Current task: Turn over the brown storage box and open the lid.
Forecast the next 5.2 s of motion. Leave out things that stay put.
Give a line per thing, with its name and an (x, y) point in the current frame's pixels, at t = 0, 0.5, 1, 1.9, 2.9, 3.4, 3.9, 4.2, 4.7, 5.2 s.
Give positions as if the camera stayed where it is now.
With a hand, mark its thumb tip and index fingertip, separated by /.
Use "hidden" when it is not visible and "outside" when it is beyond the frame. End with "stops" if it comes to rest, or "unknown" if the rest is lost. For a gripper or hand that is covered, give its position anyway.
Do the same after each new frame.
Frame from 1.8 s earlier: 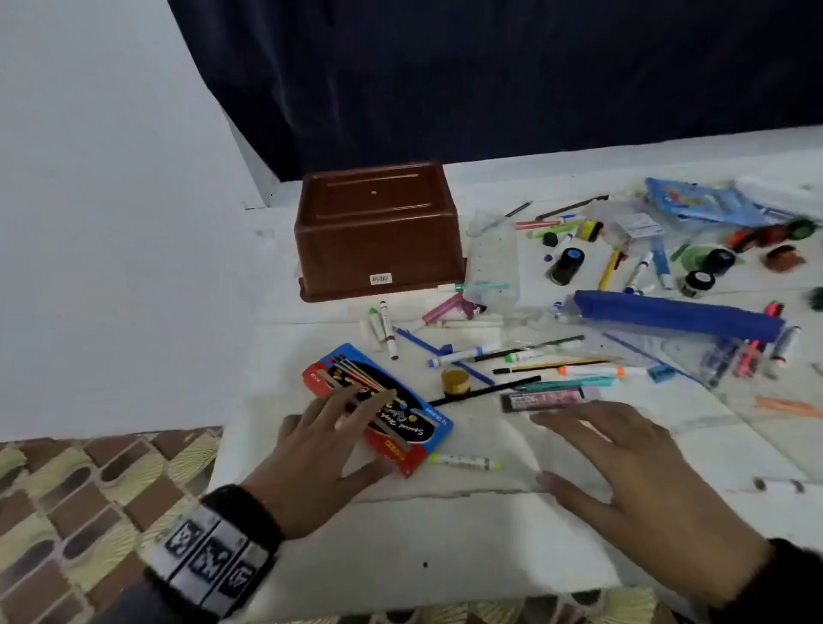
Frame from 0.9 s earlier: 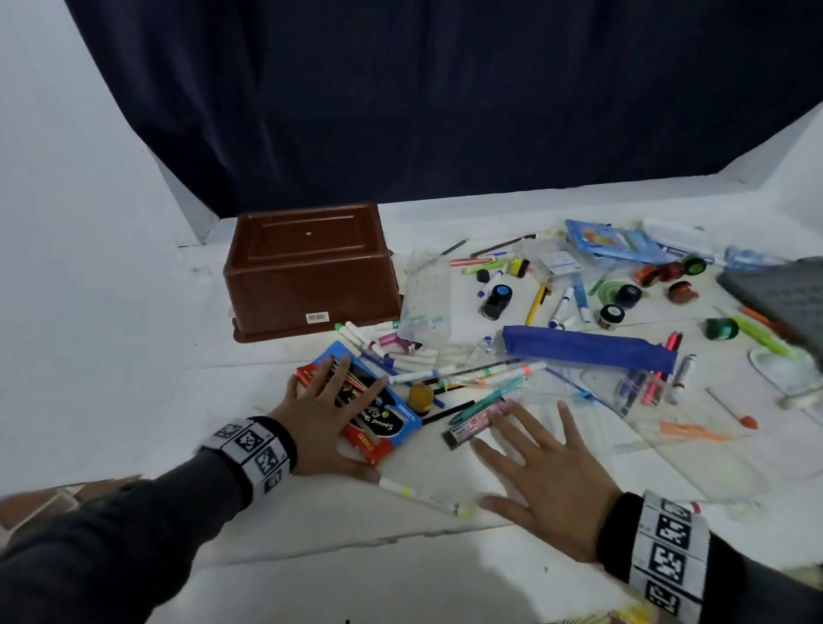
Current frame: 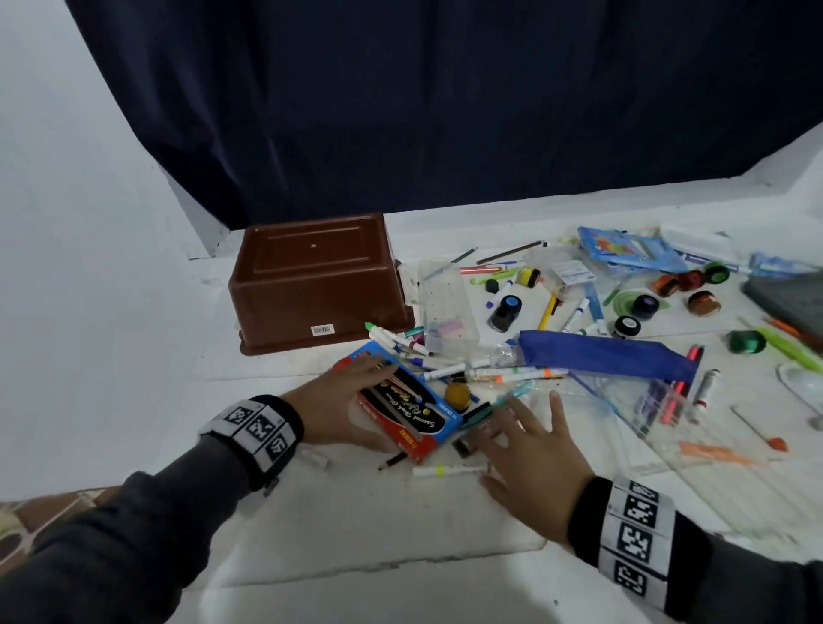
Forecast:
red and blue pencil pack: (399, 399) (396, 399) (425, 395) (471, 371) (480, 345) (471, 327) (477, 333) stops
white marker with red cap: (706, 543) (706, 543) (706, 543) (706, 543) (706, 543) (706, 543) outside outside (759, 622) (595, 341)
white and yellow marker: (447, 470) (430, 475) (448, 460) (474, 453) (462, 407) (475, 408) (488, 409) stops
pink and black lead case: (473, 441) hidden hidden (484, 427) (471, 398) (467, 392) (494, 396) stops
left hand: (394, 444)/(394, 361) (326, 458)/(335, 397) (396, 432)/(409, 363) (456, 392)/(461, 339) (472, 370)/(488, 333) (359, 337)/(367, 297) (350, 404)/(365, 388) (431, 425)/(445, 405) (472, 429)/(483, 411) (435, 378)/(449, 362)
right hand: (494, 509)/(485, 457) (452, 487)/(432, 436) (473, 487)/(463, 421) (515, 454)/(521, 408) (484, 401)/(479, 372) (460, 377)/(455, 353) outside (766, 602)/(761, 599) (794, 610)/(813, 593) (624, 291)/(628, 283)

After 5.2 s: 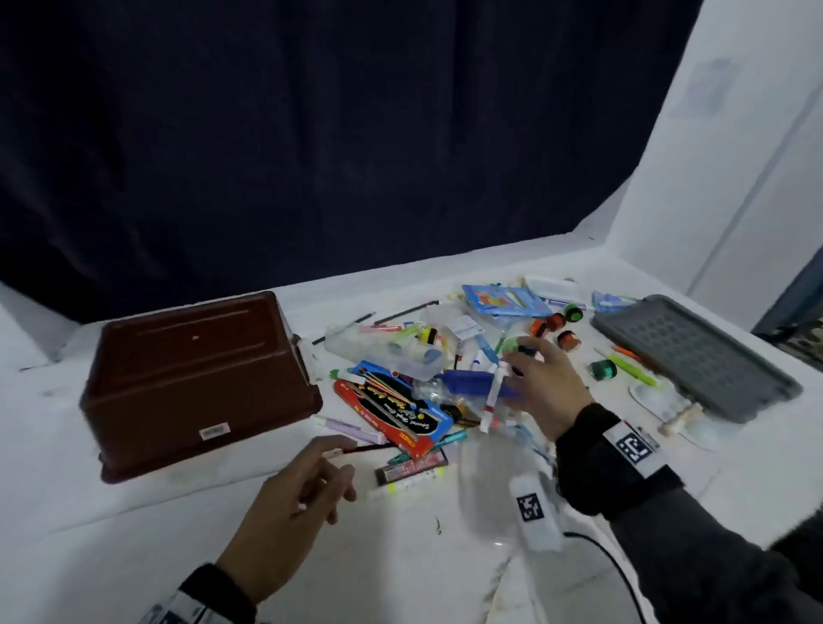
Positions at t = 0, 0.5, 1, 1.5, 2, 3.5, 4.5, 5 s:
brown storage box: (199, 382) (199, 382) (203, 374) (173, 398) (188, 459) (225, 591) stops
gray storage box lid: (694, 355) (694, 355) (694, 355) (694, 355) (694, 355) (694, 355) (713, 354) (694, 362)
left hand: (349, 473)/(361, 451) (156, 390)/(159, 376) (129, 362)/(88, 338) (144, 497)/outside (27, 557)/outside outside (656, 312)/(637, 305) (625, 319)/(605, 308)
right hand: (507, 350)/(509, 341) (304, 306)/(304, 301) (245, 339)/(267, 314) (244, 381)/(267, 339) (296, 430)/(314, 389) (600, 575)/(601, 545) (767, 388)/(750, 348) (770, 386)/(758, 347)

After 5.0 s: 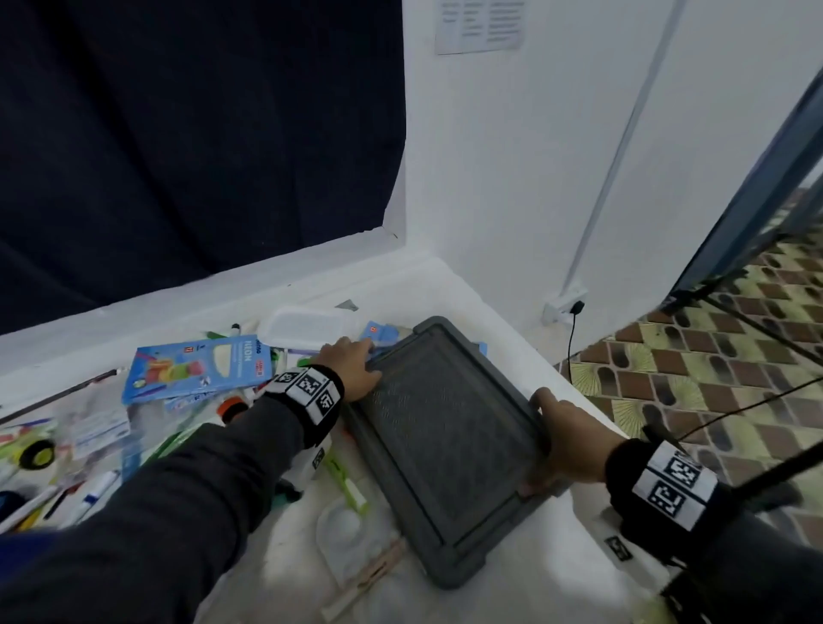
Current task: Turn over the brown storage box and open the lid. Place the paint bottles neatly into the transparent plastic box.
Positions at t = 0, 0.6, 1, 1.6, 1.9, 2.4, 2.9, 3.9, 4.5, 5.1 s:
gray storage box lid: (447, 444) (405, 338) (272, 471) outside hidden hidden outside outside stops
left hand: (381, 373)/(369, 352) (248, 350)/(253, 363) (76, 616)/(73, 622) unknown
right hand: (522, 493)/(529, 418) (507, 318)/(504, 307) (389, 372)/(380, 362) outside outside outside outside outside outside outside

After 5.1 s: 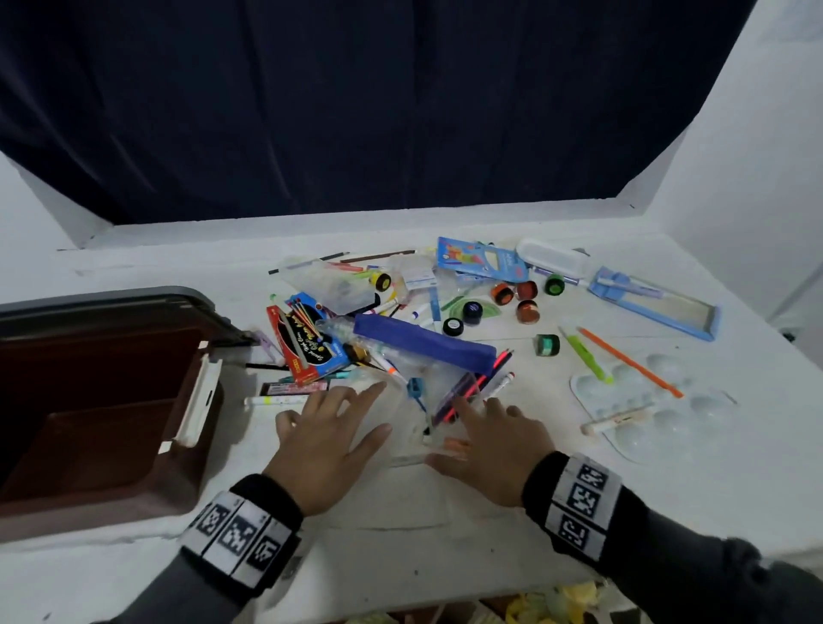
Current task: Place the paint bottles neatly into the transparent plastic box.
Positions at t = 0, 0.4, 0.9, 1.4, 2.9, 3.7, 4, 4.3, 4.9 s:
transparent plastic box: (327, 284) (327, 284) (326, 271) (341, 303) (522, 405) (520, 469) (506, 483) (469, 492) (463, 492)
flat transparent box lid: (469, 444) (466, 377) (496, 301) (474, 293) (620, 401) (590, 468) (576, 489) (518, 505) (496, 508)
small clear rounded container: (386, 425) (380, 410) (350, 408) stops
left hand: (386, 424)/(383, 379) (393, 350)/(388, 329) (368, 273)/(379, 257) (342, 301)/(374, 284) (618, 451)/(575, 338) (600, 511)/(556, 406) (547, 528)/(506, 422) (467, 566)/(432, 454) (429, 568)/(416, 475)
right hand: (426, 458)/(454, 397) (452, 406)/(468, 352) (491, 320)/(504, 262) (473, 302)/(478, 260) (563, 358)/(523, 374) (571, 399)/(558, 429) (577, 427)/(563, 444) (570, 490)/(544, 443) (574, 517)/(531, 437)

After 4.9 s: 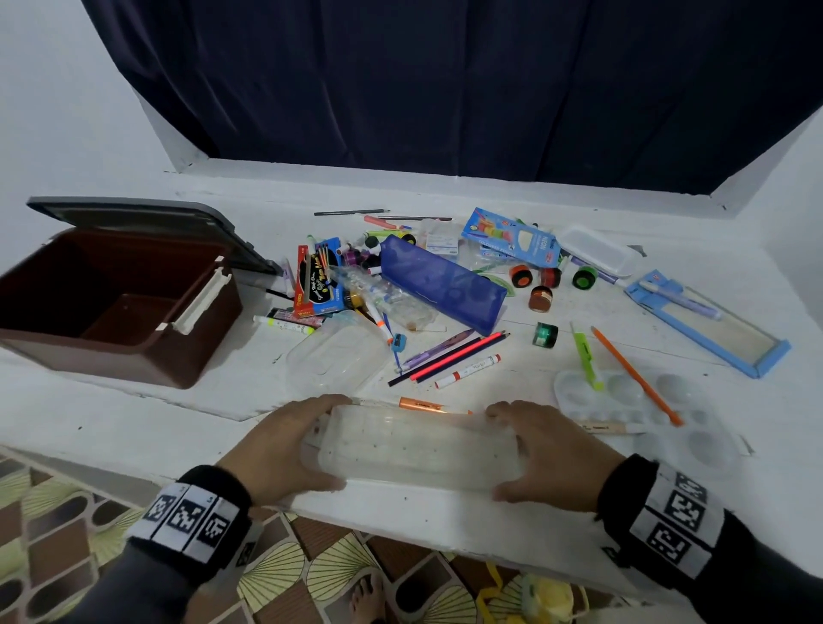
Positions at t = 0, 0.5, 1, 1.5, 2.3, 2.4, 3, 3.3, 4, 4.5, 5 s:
transparent plastic box: (414, 448) (416, 406) (419, 405) (405, 412) stops
flat transparent box lid: (414, 461) (413, 417) (407, 408) hidden hidden hidden hidden hidden hidden hidden hidden
teal paint bottle: (545, 336) (545, 336) (545, 336) (545, 336) (547, 333) (546, 335) (549, 335) (530, 279) (344, 387) (338, 393) (342, 396)
green paint bottle: (584, 278) (584, 278) (584, 278) (584, 278) (586, 278) (583, 281) (577, 284) (582, 269) (411, 378) (371, 395) (369, 399)
left hand: (342, 490)/(355, 411) (346, 440)/(351, 364) (352, 425)/(356, 347) (397, 303)/(394, 279) (563, 334)/(574, 305) (560, 336)/(575, 308) (561, 330)/(561, 327) (542, 293)/(555, 254) (349, 413)/(359, 375) (340, 413)/(352, 381) (354, 360)/(355, 342)
right hand: (485, 493)/(479, 412) (467, 448)/(470, 374) (464, 443)/(471, 376) (504, 336)/(516, 303) (606, 292)/(595, 262) (600, 290)/(583, 265) (597, 274)/(585, 267) (587, 278)/(596, 259) (402, 393)/(408, 370) (367, 405)/(372, 389) (389, 354)/(390, 338)

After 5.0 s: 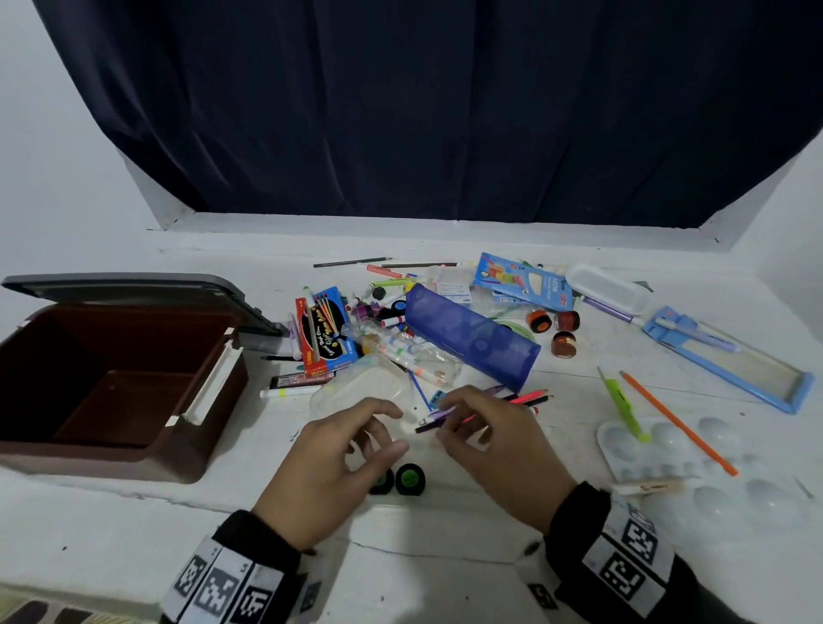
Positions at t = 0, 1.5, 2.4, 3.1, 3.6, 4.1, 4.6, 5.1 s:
blue pencil pouch: (472, 337) (646, 317) (644, 329) stops
white paint bottle with black cap: hidden (520, 334) (477, 330) (454, 453) (445, 480) (444, 481) (464, 479) hidden
brown paint bottle: (563, 345) (563, 345) (563, 344) (521, 432) (482, 482) (477, 481) (495, 479) hidden
left hand: (406, 446)/(404, 424) (531, 356)/(514, 343) (454, 322)/(462, 318) (460, 470)/(466, 441) (447, 494)/(455, 472) (445, 481)/(453, 471) (524, 392)/(513, 367) (538, 340)/(525, 323)
right hand: (438, 432)/(438, 413) (666, 326)/(673, 323) (552, 344)/(547, 322) (509, 459)/(509, 425) (481, 500)/(473, 483) (468, 500)/(472, 470) (551, 377)/(553, 367) (595, 315)/(589, 312)

